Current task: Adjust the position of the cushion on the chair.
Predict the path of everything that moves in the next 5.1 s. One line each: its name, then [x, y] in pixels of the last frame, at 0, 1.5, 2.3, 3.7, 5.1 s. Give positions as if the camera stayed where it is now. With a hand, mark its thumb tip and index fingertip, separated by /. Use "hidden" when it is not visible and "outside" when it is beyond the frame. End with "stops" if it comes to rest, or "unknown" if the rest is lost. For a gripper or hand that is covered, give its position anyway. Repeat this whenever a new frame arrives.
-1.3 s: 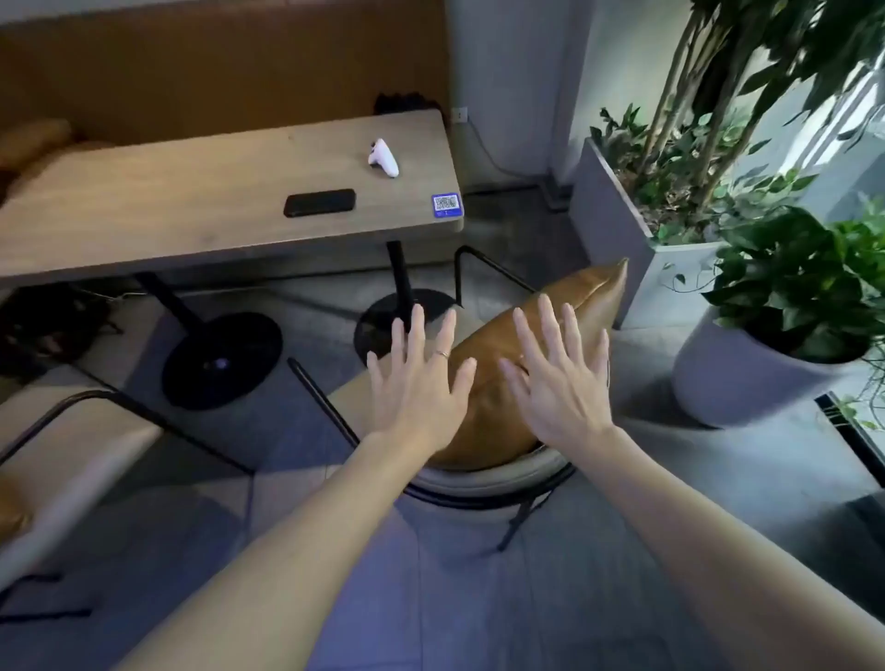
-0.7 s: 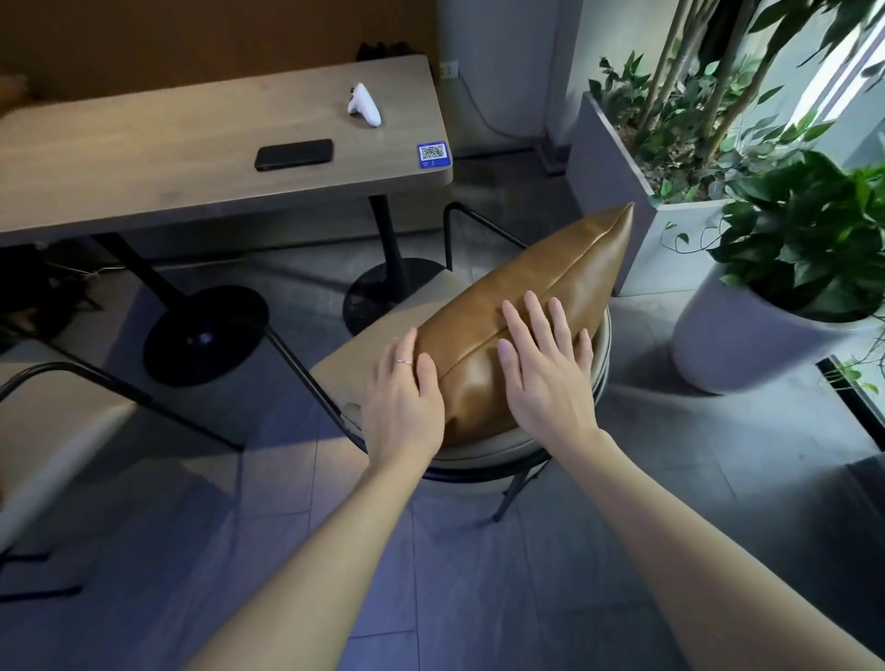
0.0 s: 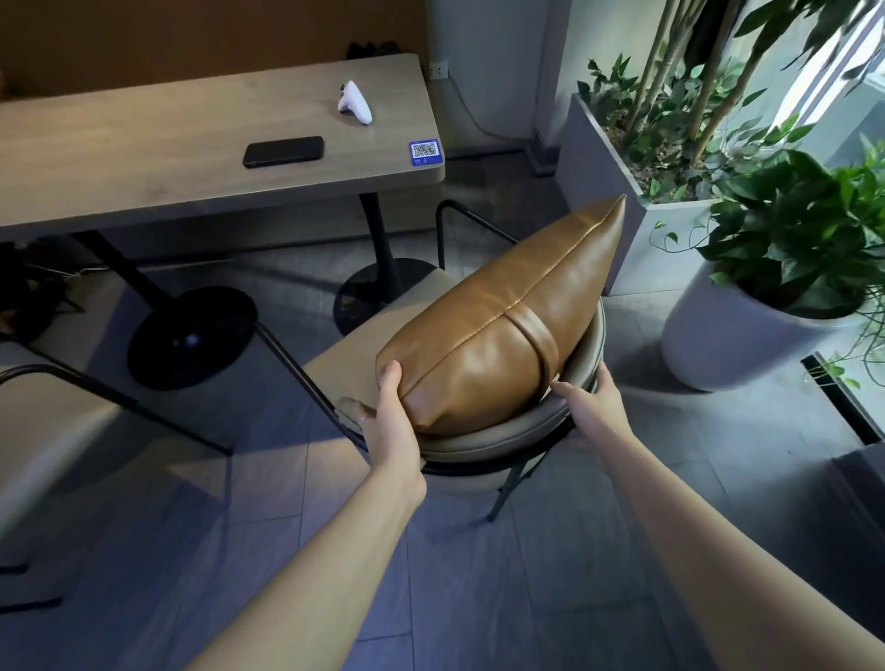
brown leather cushion: [498, 325] [404, 292] [346, 277] [310, 270] [283, 296]
grey padded chair with black frame: [436, 380] [379, 340] [336, 327] [349, 326] [329, 353]
left hand: [393, 353]/[369, 385] [281, 287]/[278, 313] [217, 239]/[218, 266] [464, 230]/[453, 199] [444, 262]/[439, 226]
right hand: [550, 383]/[581, 361] [420, 342]/[482, 350] [341, 326]/[405, 348] [435, 280]/[445, 267] [422, 310]/[441, 294]

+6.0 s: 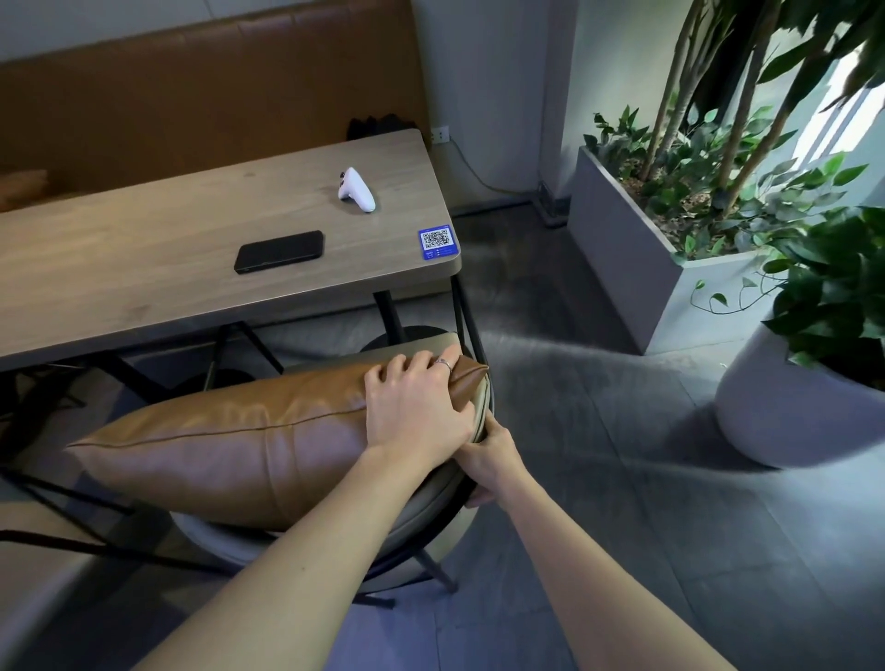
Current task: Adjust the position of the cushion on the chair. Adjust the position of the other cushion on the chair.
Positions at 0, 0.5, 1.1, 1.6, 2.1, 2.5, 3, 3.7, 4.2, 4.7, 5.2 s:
brown leather cushion: [277, 443] [277, 444] [361, 434] [272, 489] stops
grey padded chair with black frame: [339, 491] [341, 490] [290, 462] stops
grey padded chair with black frame: [39, 567] [39, 567] [39, 567] [39, 567] [39, 567] [39, 567] [39, 567] [89, 592] [108, 587] [123, 551] [160, 526]
left hand: [467, 393]/[452, 341] [472, 395]/[454, 345] [290, 379]/[277, 335] unknown
right hand: [439, 444]/[453, 420] [437, 447]/[458, 416] [401, 426]/[422, 401] unknown

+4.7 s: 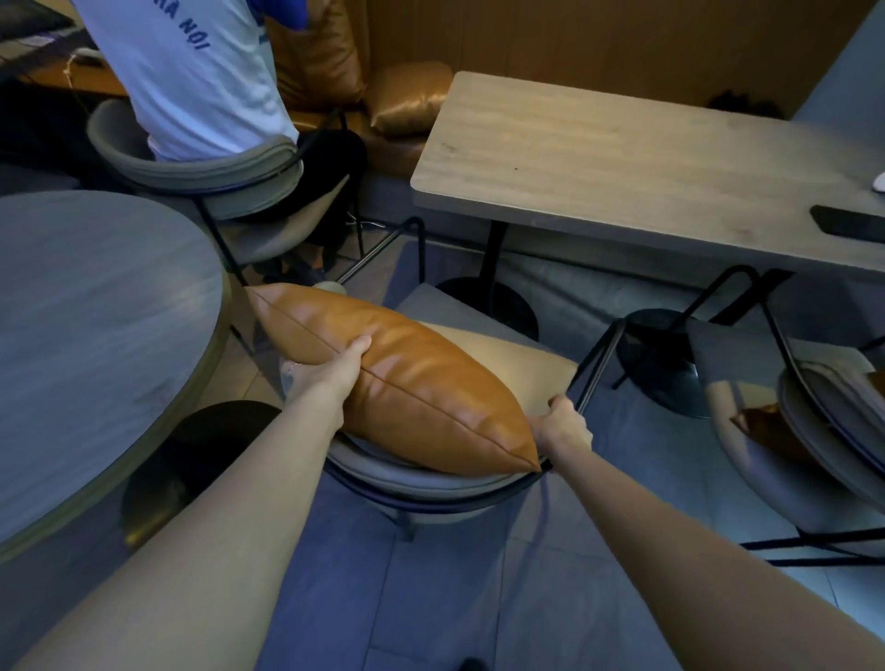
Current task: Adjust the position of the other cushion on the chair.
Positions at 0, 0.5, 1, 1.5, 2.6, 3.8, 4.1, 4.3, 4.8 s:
tan leather cushion: [398, 380] [475, 349] [476, 348] [480, 347] [510, 339] [522, 342] stops
grey padded chair with black frame: [442, 408] [475, 395] [483, 387] [494, 390] [513, 389] [524, 388] stops
left hand: [372, 328]/[287, 367] [451, 299]/[370, 354] [405, 298]/[344, 344] [377, 299]/[355, 317] [418, 308]/[400, 319] [433, 301]/[405, 311] [431, 304]/[406, 314] [428, 305]/[400, 318] [431, 304]/[392, 319]
right hand: [517, 418]/[548, 410] [584, 348]/[612, 341] [555, 415]/[584, 425] [443, 404]/[505, 428] [407, 374]/[419, 368] [418, 381]/[434, 372] [418, 384]/[433, 378] [415, 379]/[432, 374] [418, 397]/[435, 390]

